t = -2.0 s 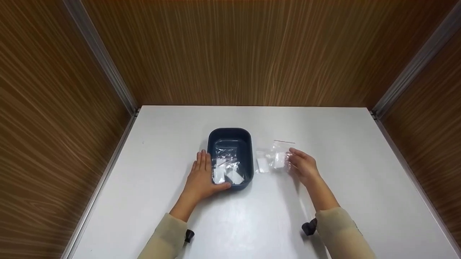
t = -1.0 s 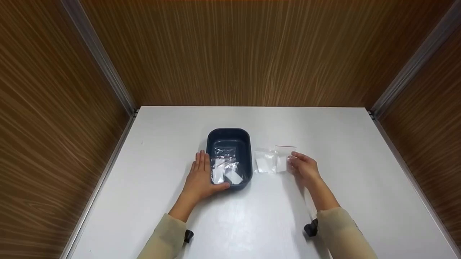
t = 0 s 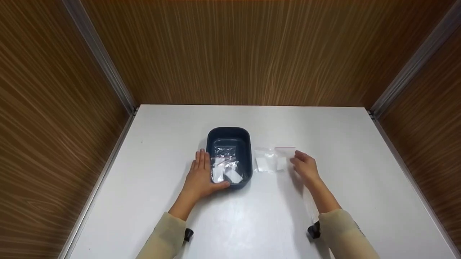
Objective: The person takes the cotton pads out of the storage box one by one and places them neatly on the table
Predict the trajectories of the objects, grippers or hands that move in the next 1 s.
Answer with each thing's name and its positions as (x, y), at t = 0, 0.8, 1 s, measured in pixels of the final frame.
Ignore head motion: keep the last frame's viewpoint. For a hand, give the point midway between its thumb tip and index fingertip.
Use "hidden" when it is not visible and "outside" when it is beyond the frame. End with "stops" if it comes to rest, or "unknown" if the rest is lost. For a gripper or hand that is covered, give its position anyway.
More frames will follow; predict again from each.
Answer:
right hand: (298, 153) (290, 148) (284, 146)

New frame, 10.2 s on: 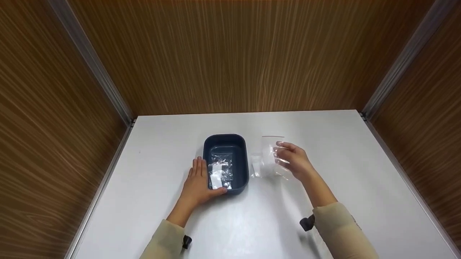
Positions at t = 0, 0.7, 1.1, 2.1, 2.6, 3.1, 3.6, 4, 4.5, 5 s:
cotton pad in clear zip bag: hidden (283, 150) (289, 151) (297, 153) (301, 153) (302, 156) (301, 160) (301, 164) stops

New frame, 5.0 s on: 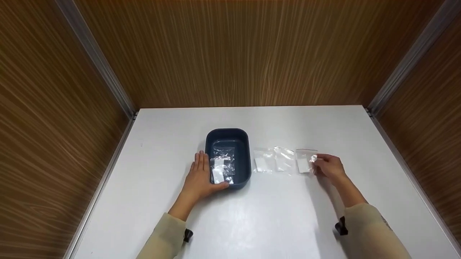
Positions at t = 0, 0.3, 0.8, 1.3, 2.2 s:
right hand: (319, 157) (322, 156) (320, 154) (308, 151) (286, 147)

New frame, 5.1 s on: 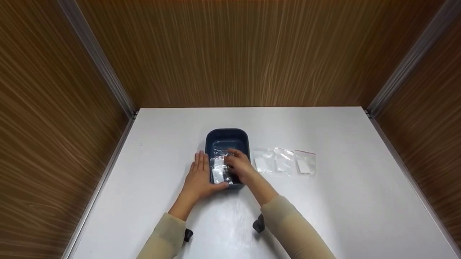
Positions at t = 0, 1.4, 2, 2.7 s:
cotton pad in clear zip bag: (220, 171) (219, 172) (222, 165) (226, 157)

